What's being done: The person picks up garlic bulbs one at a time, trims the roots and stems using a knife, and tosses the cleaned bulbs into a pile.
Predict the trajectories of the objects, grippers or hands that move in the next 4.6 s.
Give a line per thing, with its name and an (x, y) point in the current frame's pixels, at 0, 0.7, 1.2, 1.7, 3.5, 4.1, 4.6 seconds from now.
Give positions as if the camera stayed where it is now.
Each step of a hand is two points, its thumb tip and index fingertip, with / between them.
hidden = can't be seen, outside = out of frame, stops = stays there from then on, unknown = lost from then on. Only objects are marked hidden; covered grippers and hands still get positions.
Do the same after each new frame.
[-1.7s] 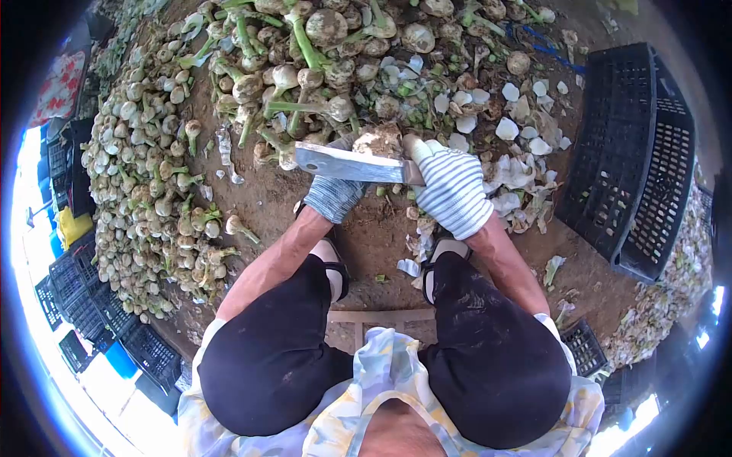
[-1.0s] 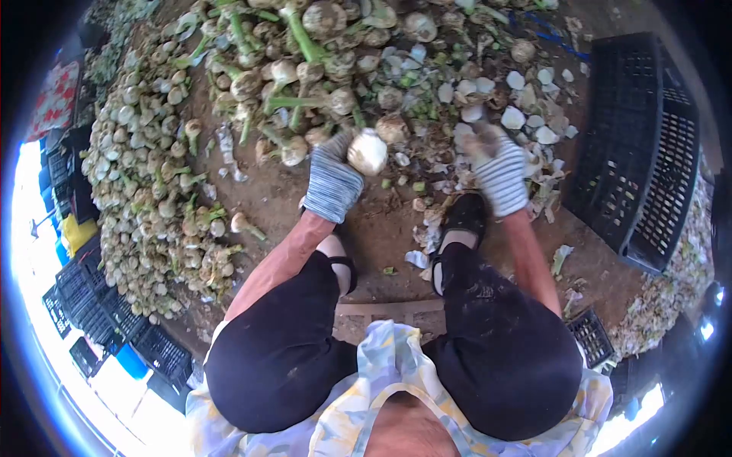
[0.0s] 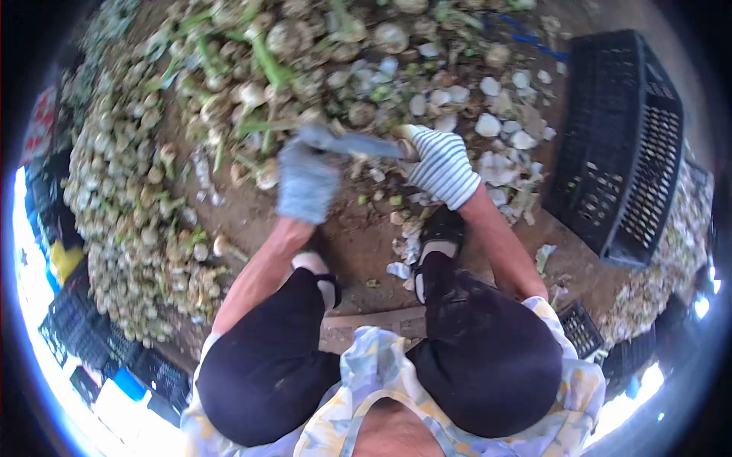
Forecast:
broad steel knife: (360, 144) (469, 87) (340, 200) (412, 125) (698, 170) (360, 170) (341, 193)
garlic bulb with stem: hidden (426, 141) (360, 168) (363, 210) hidden hidden hidden
garlic bulb with stem: hidden hidden hidden hidden (366, 146) (356, 145) (359, 169)
left hand: (325, 147)/(325, 131) (367, 163)/(375, 129) (353, 176)/(353, 147) (346, 184)/(357, 172) (370, 166)/(346, 132) (356, 171)/(348, 151) (362, 179)/(364, 158)
right hand: (410, 146)/(411, 130) (440, 132)/(434, 132) (400, 194)/(405, 180) (453, 150)/(453, 142) (679, 167)/(681, 160) (411, 174)/(416, 165) (395, 173)/(399, 166)

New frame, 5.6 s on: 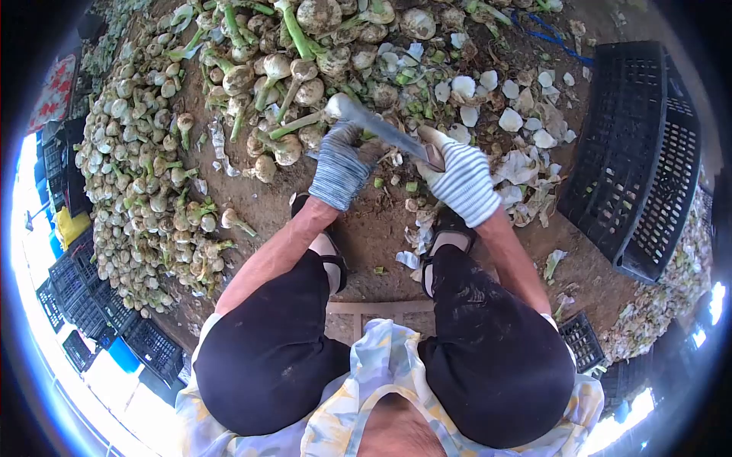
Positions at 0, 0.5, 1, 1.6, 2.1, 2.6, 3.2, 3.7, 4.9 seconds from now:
broad steel knife: (384, 130) (497, 103) (466, 101) (421, 101) (358, 142) (349, 154) (406, 118) (427, 89) (415, 84)
garlic bulb with stem: (368, 150) (278, 152) hidden hidden hidden hidden hidden hidden hidden
garlic bulb with long green stem: (337, 106) (337, 106) (337, 106) (356, 116) (375, 127) (357, 134) (374, 174) hidden hidden
small garlic bulb with stem: hidden hidden hidden hidden hidden hidden hidden (394, 145) (360, 146)
left hand: (385, 144)/(377, 127) (293, 155)/(280, 142) (191, 201)/(187, 190) (344, 115)/(340, 89) (378, 154)/(377, 124) (356, 152)/(354, 138) (376, 171)/(376, 154) (358, 130)/(353, 116) (333, 118)/(346, 121)
right hand: (416, 153)/(421, 129) (467, 150)/(469, 138) (398, 122)/(398, 105) (410, 149)/(414, 137) (413, 146)/(415, 133) (405, 160)/(408, 145) (448, 137)/(448, 130) (399, 139)/(389, 149) (381, 137)/(381, 130)

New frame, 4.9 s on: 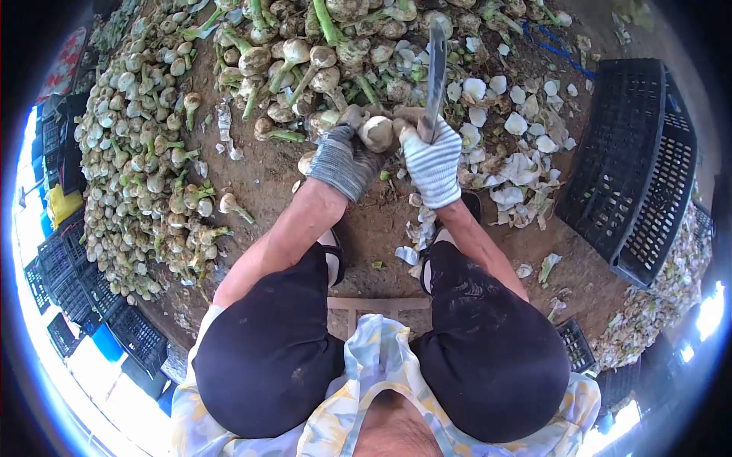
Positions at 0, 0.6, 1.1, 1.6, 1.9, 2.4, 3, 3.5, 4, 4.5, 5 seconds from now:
broad steel knife: (436, 78) (482, 96) (449, 65) (365, 145) (352, 163) (383, 162) (432, 82) (398, 110) (361, 111) (405, 110) (372, 138)
large garlic bulb with stem: (307, 163) (324, 163) (399, 137) (375, 125) (381, 138) (390, 147) (397, 160) (369, 124) (150, 159) hidden hidden
garlic bulb with green stem: hidden hidden hidden hidden hidden hidden hidden hidden hidden (367, 107) (387, 126)
left hand: (351, 103)/(364, 108) (326, 163)/(308, 156) (406, 155)/(399, 115) (373, 155)/(371, 129) (384, 152)/(383, 129) (386, 173)/(391, 152) (388, 164)/(390, 138) (388, 133)/(382, 124) (165, 149)/(145, 152) (374, 125)/(385, 125) (379, 130)/(382, 124)
right hand: (399, 125)/(399, 119) (448, 129)/(447, 127) (426, 110)/(419, 117) (429, 151)/(433, 141) (418, 156)/(421, 149) (434, 152)/(440, 146) (434, 140)/(435, 125) (426, 136)/(431, 120) (404, 126)/(407, 103) (398, 163)/(399, 147) (428, 143)/(433, 128)

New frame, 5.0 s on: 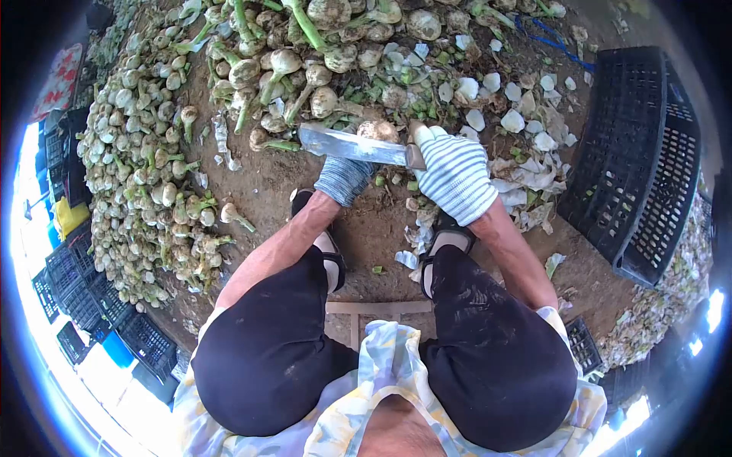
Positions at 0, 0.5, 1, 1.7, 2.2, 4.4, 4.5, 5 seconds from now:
broad steel knife: (359, 147) (362, 158) (450, 91) (401, 111) (448, 104) (444, 126) (445, 123) (451, 104)
garlic bulb with green stem: (377, 133) (372, 141) (386, 155) (353, 127) hidden hidden hidden hidden
garlic bulb with thin stem: (318, 74) (318, 74) (318, 74) (318, 74) (318, 74) (257, 105) (142, 153) hidden
garlic bulb with dry stem: (324, 101) (324, 101) (324, 101) (324, 101) (324, 101) (324, 101) (324, 101) (359, 121)
left hand: (369, 137)/(373, 130) (372, 164)/(376, 148) (384, 162)/(385, 135) (364, 129)/(354, 121) (261, 98)/(260, 91) (244, 114)/(253, 103) (141, 154)/(141, 144) (324, 100)/(311, 92)
right hand: (416, 148)/(421, 134) (419, 146)/(416, 132) (442, 149)/(446, 128) (436, 138)/(438, 124) (440, 146)/(447, 137) (458, 145)/(464, 135) (475, 146)/(480, 141) (436, 144)/(439, 139)

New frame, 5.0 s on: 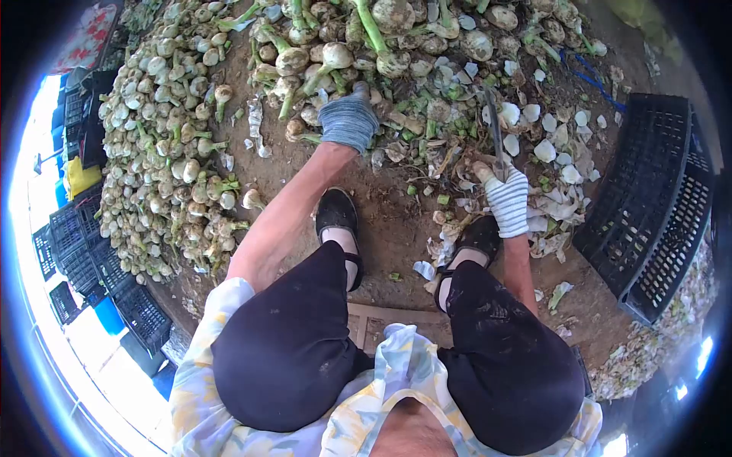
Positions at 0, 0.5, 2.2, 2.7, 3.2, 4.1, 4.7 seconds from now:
broad steel knife: (495, 128) (484, 92) (456, 126) (417, 136) (523, 129) (433, 154) (403, 176)
garlic bulb with dry stem: (407, 128) (444, 156) (444, 177) hidden hidden hidden hidden
garlic bulb with thick green stem: (359, 133) (359, 133) (359, 133) (359, 133) (359, 133) (421, 150) (425, 158)
left hand: (371, 103)/(359, 92) (456, 181)/(449, 137) (443, 161)/(447, 135) (419, 161)/(411, 148) (235, 146)/(230, 134) (426, 179)/(421, 150) (421, 166)/(427, 150)
right hand: (476, 164)/(478, 159) (455, 153)/(454, 144) (454, 172)/(448, 162) (465, 166)/(468, 145) (500, 167)/(501, 164) (461, 185)/(478, 176) (460, 180)/(464, 167)

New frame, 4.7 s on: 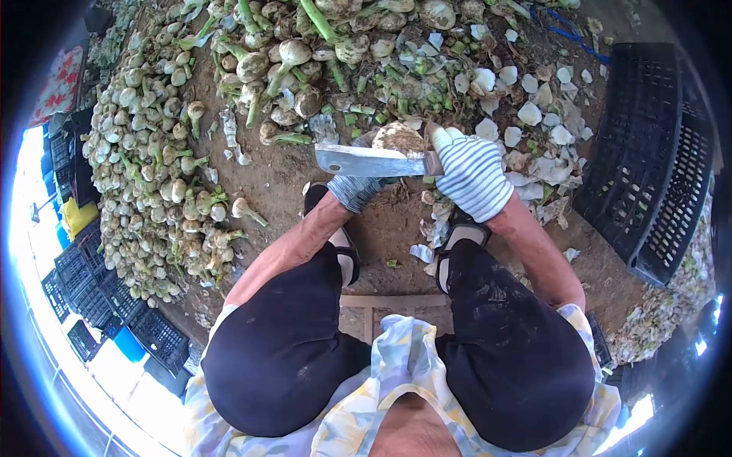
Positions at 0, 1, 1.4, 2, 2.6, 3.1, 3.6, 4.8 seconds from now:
broad steel knife: (375, 162) hidden hidden hidden (362, 145) (496, 69) hidden (445, 47)
garlic bulb with thick green stem: (397, 139) (387, 133) (168, 133) hidden hidden hidden hidden hidden
garlic bulb with stem: hidden hidden hidden (367, 75) (387, 122) (385, 130) (394, 123) hidden
left hand: (395, 148)/(400, 130) (402, 130)/(393, 131) (184, 131)/(175, 124) (389, 104)/(397, 89) (392, 137)/(388, 114) (397, 146)/(396, 112) (419, 124)/(416, 109) (400, 126)/(390, 84)
right hand: (436, 157)/(439, 142) (443, 137)/(448, 130) (487, 85)/(499, 73) (397, 125)/(393, 105) (431, 132)/(430, 112) (481, 124)/(482, 108) (426, 124)/(430, 122) (415, 113)/(415, 116)

